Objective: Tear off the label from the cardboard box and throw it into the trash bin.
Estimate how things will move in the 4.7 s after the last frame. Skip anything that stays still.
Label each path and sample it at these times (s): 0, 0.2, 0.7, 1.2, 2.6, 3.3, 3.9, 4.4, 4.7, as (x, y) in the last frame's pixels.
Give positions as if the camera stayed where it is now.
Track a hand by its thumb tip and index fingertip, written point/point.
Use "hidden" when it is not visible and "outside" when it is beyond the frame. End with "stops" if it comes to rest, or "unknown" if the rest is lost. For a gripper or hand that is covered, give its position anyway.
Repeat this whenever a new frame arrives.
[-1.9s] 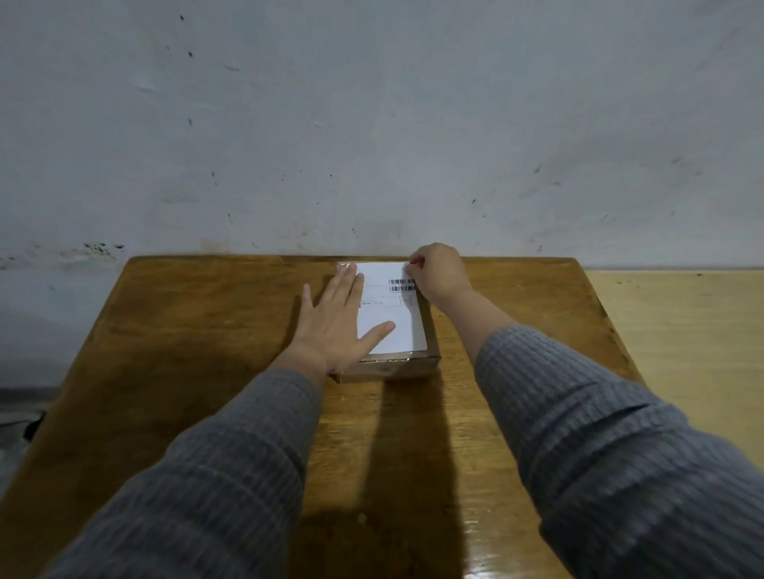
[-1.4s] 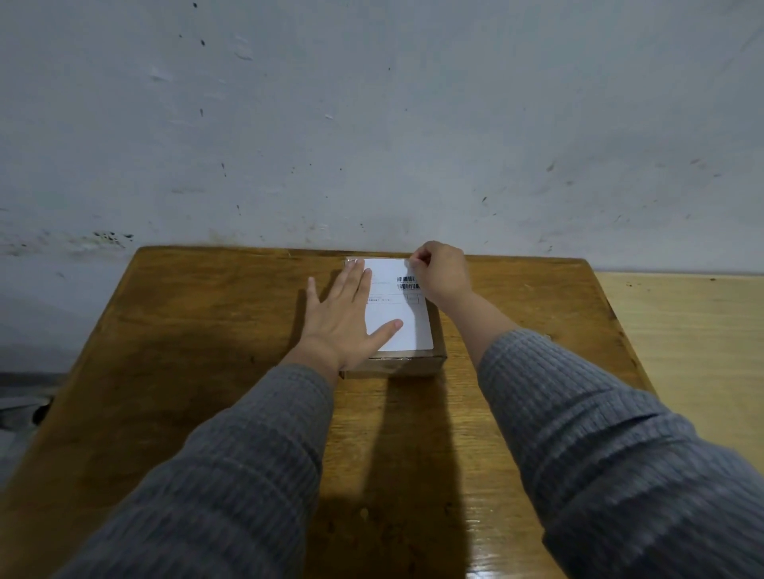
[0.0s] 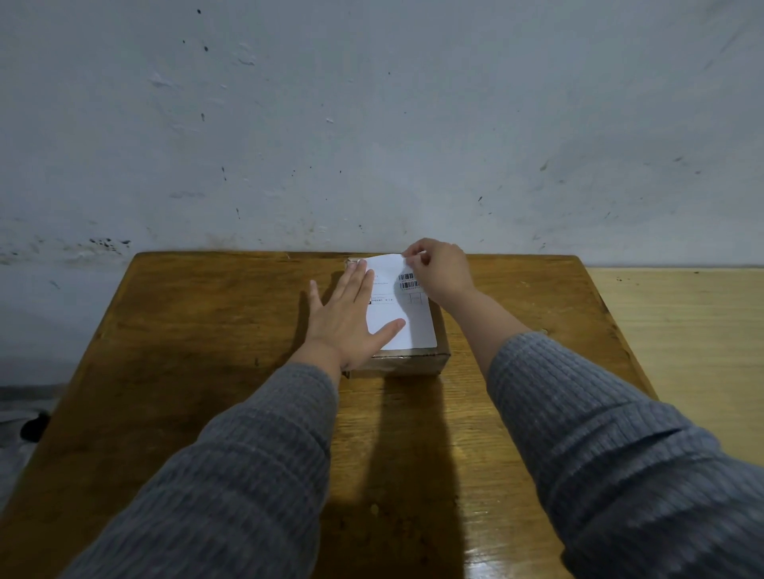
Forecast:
white shipping label: (400, 302) (398, 305) (398, 308) (399, 307) (404, 319) (403, 324) (411, 333) (387, 332) (373, 333)
brown cardboard box: (395, 319) (396, 318) (396, 319) (396, 319) (397, 315) (397, 313) (396, 312) (387, 310) (381, 313)
left hand: (403, 315)/(370, 264) (403, 316)/(366, 262) (405, 318)/(367, 261) (407, 323)/(366, 257) (404, 357)/(364, 276) (404, 356)/(369, 282) (402, 356)/(371, 286) (382, 349)/(363, 281) (369, 348)/(355, 288)
right hand: (408, 258)/(401, 257) (400, 261)/(402, 260) (403, 260)/(397, 275) (399, 265)/(392, 266) (414, 287)/(411, 283) (414, 298)/(407, 286) (431, 294)/(420, 299) (389, 307)/(381, 299) (364, 292)/(358, 298)

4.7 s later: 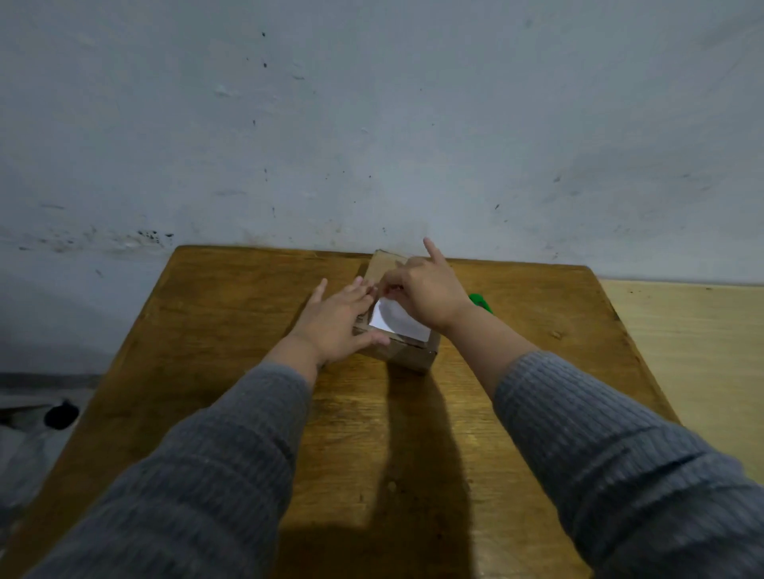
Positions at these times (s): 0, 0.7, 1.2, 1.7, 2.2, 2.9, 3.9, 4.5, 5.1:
white shipping label: (398, 319) (410, 322) (464, 284) (596, 315) outside outside outside outside outside
left hand: (391, 336)/(379, 282) (394, 331)/(379, 281) (465, 284)/(452, 279) (560, 287)/(559, 305) outside outside outside outside outside
right hand: (390, 284)/(383, 290) (403, 308)/(409, 304) (464, 286)/(466, 282) (601, 318)/(599, 308) outside outside outside outside outside

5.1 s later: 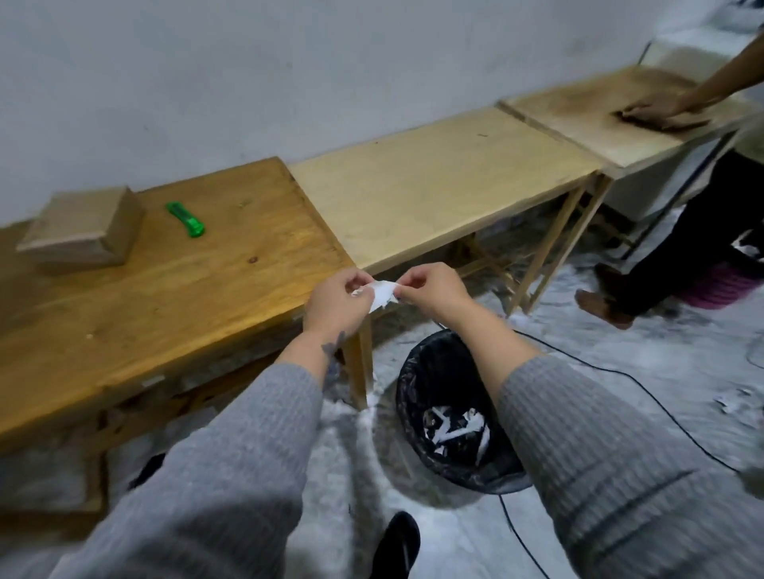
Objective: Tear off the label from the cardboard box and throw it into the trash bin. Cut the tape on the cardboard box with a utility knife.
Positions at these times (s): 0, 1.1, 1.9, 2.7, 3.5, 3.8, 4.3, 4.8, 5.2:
white shipping label: (381, 294) (474, 345) (505, 394) hidden hidden hidden hidden hidden hidden
brown cardboard box: (84, 227) (84, 227) (84, 227) (84, 227) (84, 227) (95, 229) (85, 242) (25, 288) (15, 296)
green utility knife: (185, 218) (185, 218) (185, 218) (185, 218) (185, 218) (170, 204) (157, 193) (4, 224) outside
left hand: (373, 287)/(379, 288) (447, 325)/(439, 340) (493, 381)/(496, 379) (336, 285)/(338, 281) (89, 229)/(96, 226) (100, 207)/(70, 204) (105, 215)/(59, 199) (37, 259)/outside (30, 269)/outside
right hand: (397, 291)/(396, 296) (499, 335)/(497, 341) (514, 376)/(498, 374) (363, 268)/(355, 272) (176, 220)/(182, 218) (170, 213)/(176, 204) (160, 204)/(163, 188) (5, 222)/outside outside

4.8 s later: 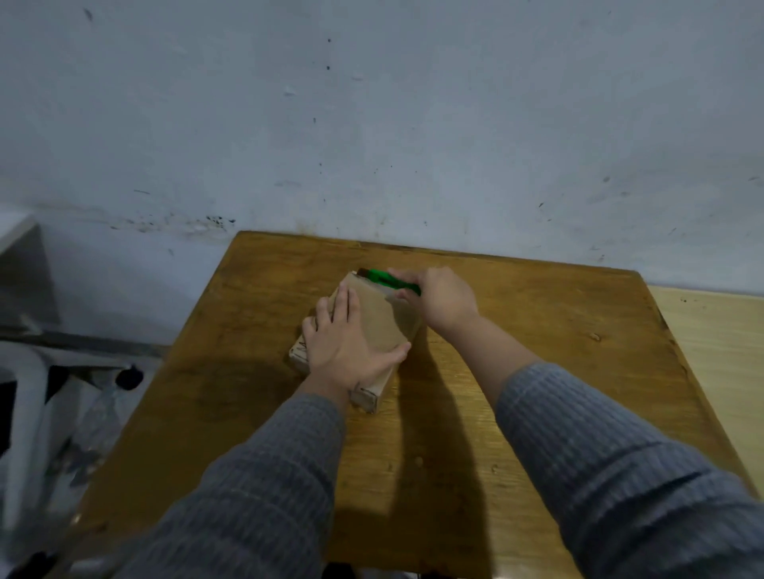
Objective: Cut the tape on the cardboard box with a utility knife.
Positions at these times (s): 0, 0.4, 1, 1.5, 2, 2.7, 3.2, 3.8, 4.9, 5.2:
brown cardboard box: (362, 338) (353, 343) (361, 335) (388, 315) (387, 316) (390, 314) (433, 293) stops
green utility knife: (390, 281) (367, 281) (420, 299) (477, 285) (441, 273) (490, 293) (530, 271) (441, 312) (450, 315) (456, 317)
left hand: (409, 343)/(350, 284) (398, 350)/(342, 288) (411, 346)/(354, 285) (440, 322)/(384, 266) (442, 318)/(386, 265) (445, 319)/(385, 266) (473, 262)/(416, 254) (416, 332)/(407, 274) (413, 328)/(411, 272) (409, 330)/(423, 280)
right hand: (398, 285)/(389, 264) (385, 285)/(368, 258) (447, 305)/(423, 280) (494, 288)/(479, 266) (464, 274)/(442, 254) (511, 297)/(493, 278) (541, 277)/(531, 257) (458, 313)/(439, 293) (469, 310)/(447, 290) (481, 316)/(454, 294)

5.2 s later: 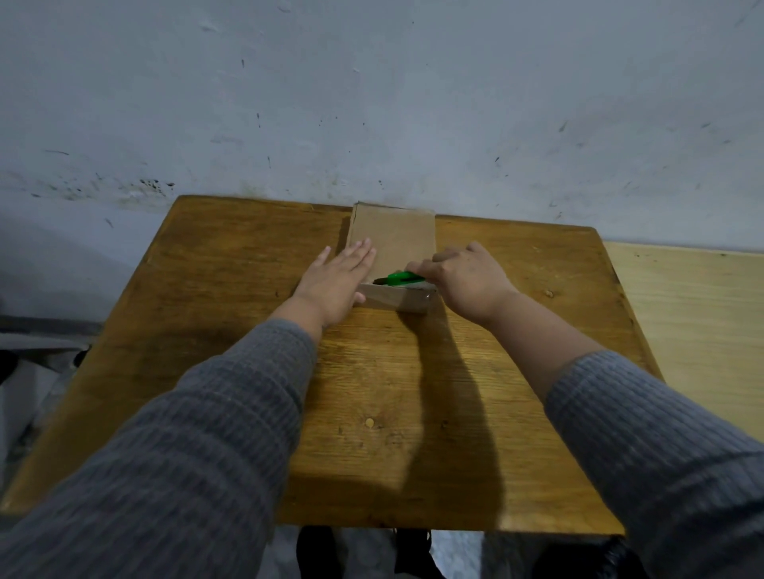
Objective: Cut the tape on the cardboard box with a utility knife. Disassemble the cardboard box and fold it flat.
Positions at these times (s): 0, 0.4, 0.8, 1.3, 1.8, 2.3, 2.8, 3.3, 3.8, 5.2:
brown cardboard box: (392, 254) (392, 255) (392, 255) (391, 254) (393, 254) (388, 250) (382, 250) (363, 274) (361, 297) (376, 320)
green utility knife: (405, 278) (430, 282) (469, 286) (513, 264) (491, 262) (499, 264) (504, 275) stops
left hand: (360, 294)/(374, 242) (407, 303)/(405, 232) (411, 307)/(413, 239) (412, 305)/(410, 237) (412, 303)/(410, 236) (413, 298)/(404, 234) (368, 253)/(357, 225) (329, 305)/(315, 266) (323, 335)/(312, 291) (438, 364)/(397, 305)
right hand: (430, 276)/(403, 255) (455, 276)/(430, 254) (499, 281)/(472, 264) (523, 272)/(525, 255) (498, 272)/(503, 270) (499, 273)/(514, 257) (403, 238)/(401, 221) (350, 291)/(375, 250) (336, 315)/(345, 267) (465, 348)/(486, 276)

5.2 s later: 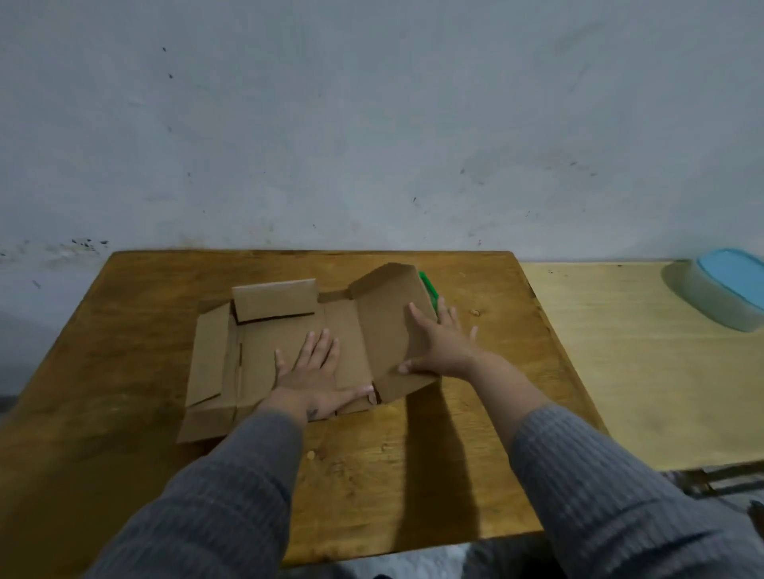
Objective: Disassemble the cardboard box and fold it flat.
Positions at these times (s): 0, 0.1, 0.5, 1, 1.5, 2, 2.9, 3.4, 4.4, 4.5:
brown cardboard box: (313, 352) (312, 354) (309, 351) (301, 351) (287, 350) (323, 356) (379, 386) (373, 362) (386, 359) (386, 360)
left hand: (374, 387)/(335, 337) (374, 390)/(336, 336) (370, 376)/(328, 331) (281, 338)/(291, 314) (256, 371)/(264, 329) (305, 402)/(293, 371) (395, 484)/(376, 419) (360, 425)/(277, 367) (400, 445)/(363, 384) (402, 447)/(363, 385)
right hand: (398, 369)/(412, 301) (398, 381)/(410, 314) (391, 375)/(393, 319) (324, 351)/(331, 342) (258, 423)/(290, 349) (348, 419)/(350, 358) (453, 402)/(474, 377) (398, 402)/(395, 378) (381, 375)/(396, 346) (386, 376)/(394, 354)

